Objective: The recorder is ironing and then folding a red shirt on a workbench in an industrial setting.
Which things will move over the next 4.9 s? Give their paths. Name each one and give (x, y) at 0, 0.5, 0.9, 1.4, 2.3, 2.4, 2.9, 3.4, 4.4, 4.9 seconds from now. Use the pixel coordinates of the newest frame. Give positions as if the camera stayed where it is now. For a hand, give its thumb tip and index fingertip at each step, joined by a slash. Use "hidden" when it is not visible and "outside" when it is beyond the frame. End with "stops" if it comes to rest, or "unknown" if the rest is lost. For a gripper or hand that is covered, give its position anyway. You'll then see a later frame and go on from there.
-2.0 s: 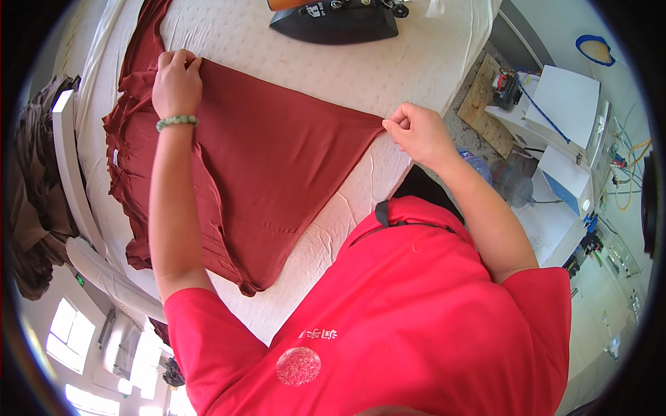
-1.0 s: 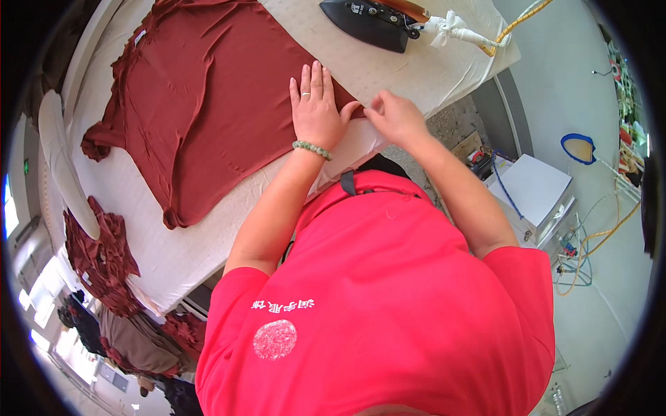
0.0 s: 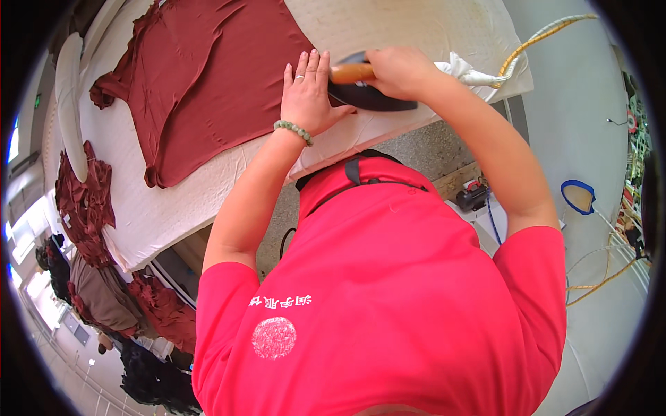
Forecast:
dark red long-sleeved shirt: (213, 68) (213, 68) (227, 76) (237, 72) (219, 75) (219, 73) (226, 80) (228, 73) (226, 68) (224, 89)
black steam iron with wooden handle: (369, 85) (353, 74) (350, 68) (300, 5) (247, 104) (250, 68) (342, 66) (383, 27) (392, 27) (392, 27)
right hand: (367, 82)/(378, 67) (344, 79)/(373, 62) (341, 78)/(373, 62) outside/(321, 3) (242, 82)/(253, 61) (245, 67)/(256, 48) (340, 64)/(355, 51) (387, 3)/outside (405, 95)/(411, 112) (191, 199)/(193, 203)

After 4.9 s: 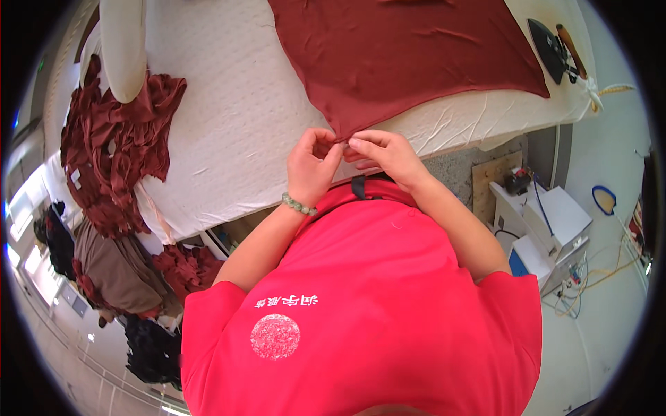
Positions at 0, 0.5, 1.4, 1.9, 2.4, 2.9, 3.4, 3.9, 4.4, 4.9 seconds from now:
dark red long-sleeved shirt: (390, 26) (388, 21) (383, 9) (377, 19) (374, 16) (391, 22) outside outside outside (393, 10)
left hand: (336, 145)/(330, 138) (279, 44)/(276, 42) outside outside outside outside outside outside (297, 24)/(289, 5) (328, 66)/(295, 3)
right hand: (354, 139)/(348, 146) (352, 137)/(353, 142) (359, 144)/(357, 143) (358, 142)/(354, 141) (387, 130)/(381, 129) (357, 143)/(361, 152) (320, 29)/(304, 6) outside (332, 55)/(317, 28) (355, 51)/(345, 23)

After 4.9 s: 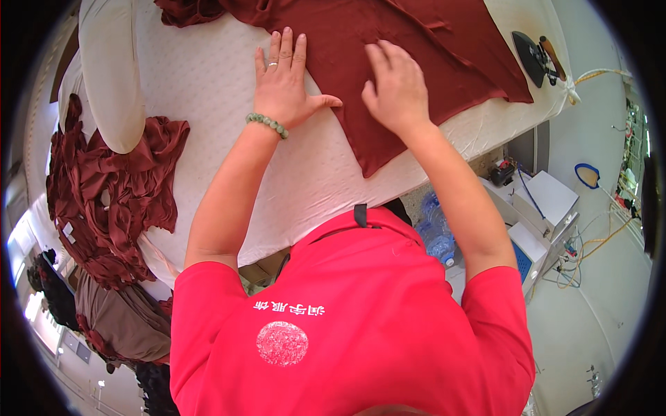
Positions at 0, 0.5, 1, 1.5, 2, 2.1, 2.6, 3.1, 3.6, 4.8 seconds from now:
dark red long-sleeved shirt: (401, 42) (401, 50) (401, 50) (401, 50) (401, 34) (402, 34) (394, 31) (383, 20) (380, 21) (398, 60)
black steam iron with wooden handle: (534, 58) (534, 58) (534, 58) (534, 58) (525, 51) (523, 49) (538, 48) (359, 106) (311, 59) (398, 187)
left hand: (338, 100)/(301, 35) (330, 96)/(294, 37) (365, 159)/(338, 99) (361, 171)/(338, 120) (352, 170)/(343, 180) (351, 171)/(346, 182) (342, 169)/(334, 175) (267, 28)/(251, 30) (263, 30)/(256, 36) (260, 56)/(256, 61)
right hand: (367, 85)/(357, 57) (382, 197)/(373, 183) (392, 117)/(382, 87) (459, 122)/(457, 97) (531, 46)/(541, 35) (532, 44)/(535, 39) (554, 43)/(559, 62) (366, 112)/(377, 83) (310, 53)/(330, 33) (405, 223)/(409, 178)

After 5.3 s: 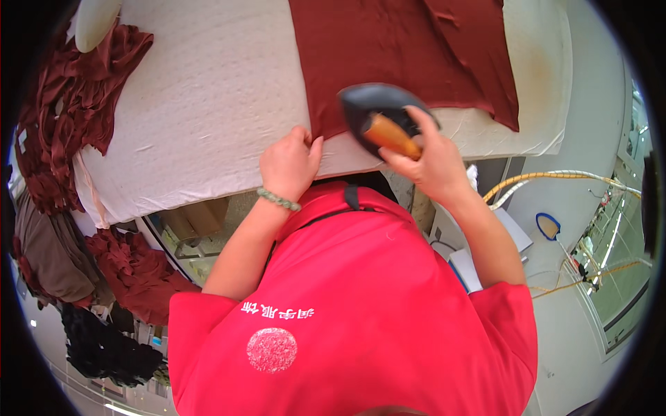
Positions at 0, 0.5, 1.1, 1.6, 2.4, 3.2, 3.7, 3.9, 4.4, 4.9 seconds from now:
dark red long-sleeved shirt: (401, 26) (404, 20) (402, 11) (395, 51) (416, 69) (403, 53) (425, 51) (422, 48) (407, 46) (417, 53)
black steam iron with wooden handle: (385, 120) (497, 65) (536, 78) (536, 78) (491, 50) outside (529, 84) (529, 86) outside (528, 73)
left hand: (318, 142)/(304, 140) (300, 103)/(284, 111) (293, 59)/(275, 77) (305, 159)/(298, 159) (306, 148)/(316, 150) (309, 180)/(314, 183) outside outside outside outside
right hand: (390, 154)/(412, 111) (510, 68)/(511, 59) (504, 95)/(514, 91) (507, 144)/(507, 148) (509, 58)/(515, 59) outside (540, 83)/(543, 87) (536, 84)/(538, 83) outside (535, 67)/(538, 70)

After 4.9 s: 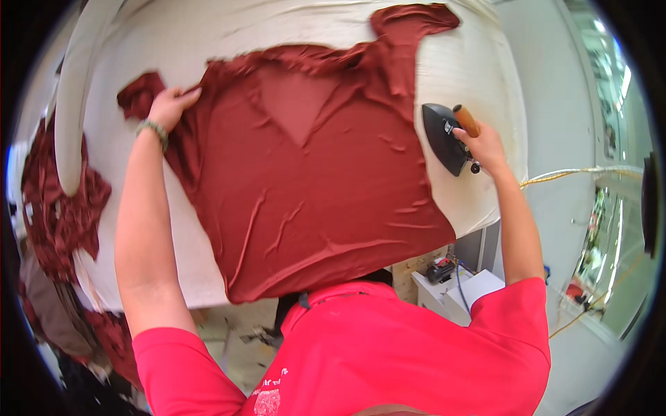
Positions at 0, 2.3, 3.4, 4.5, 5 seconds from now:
dark red long-sleeved shirt: (312, 172) (317, 160) (360, 203) (334, 273) (320, 271)
black steam iron with wooden handle: (450, 137) (470, 145) (470, 145) (415, 155) (380, 175)
left hand: (197, 93)/(190, 103) (195, 243)/(200, 229) (153, 302)/(155, 269) (257, 364)/(262, 334) (260, 367)/(263, 339)
right hand: (454, 129)/(461, 129) (429, 181)/(432, 173) (538, 120)/(535, 107) (424, 154)/(425, 138) (384, 166)/(386, 148)

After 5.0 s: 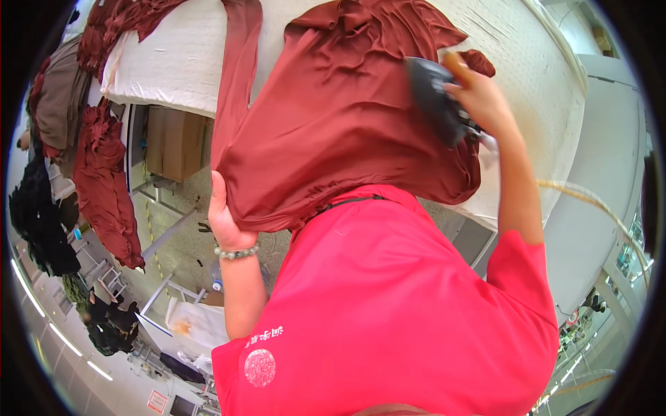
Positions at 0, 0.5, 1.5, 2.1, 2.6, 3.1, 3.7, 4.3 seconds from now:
dark red long-sleeved shirt: (343, 120) (371, 105) (135, 264) (106, 251) (97, 241) (86, 221) (103, 189) (107, 189)
black steam iron with wooden handle: (439, 99) (527, 143) hidden hidden hidden hidden hidden hidden
left hand: (210, 174)/(238, 151) (226, 104)/(253, 82) (155, 315)/(150, 305) (126, 313)/(124, 306) (120, 313)/(117, 305) (87, 273)/(89, 266) (119, 225)/(110, 223) (129, 240)/(128, 239)
right hand: (447, 88)/(456, 82) (520, 151)/(519, 152) (106, 165)/(114, 174) (77, 151)/(82, 156) (87, 140)/(83, 140) (58, 143)/(61, 144) (108, 162)/(98, 154) (123, 161)/(119, 161)

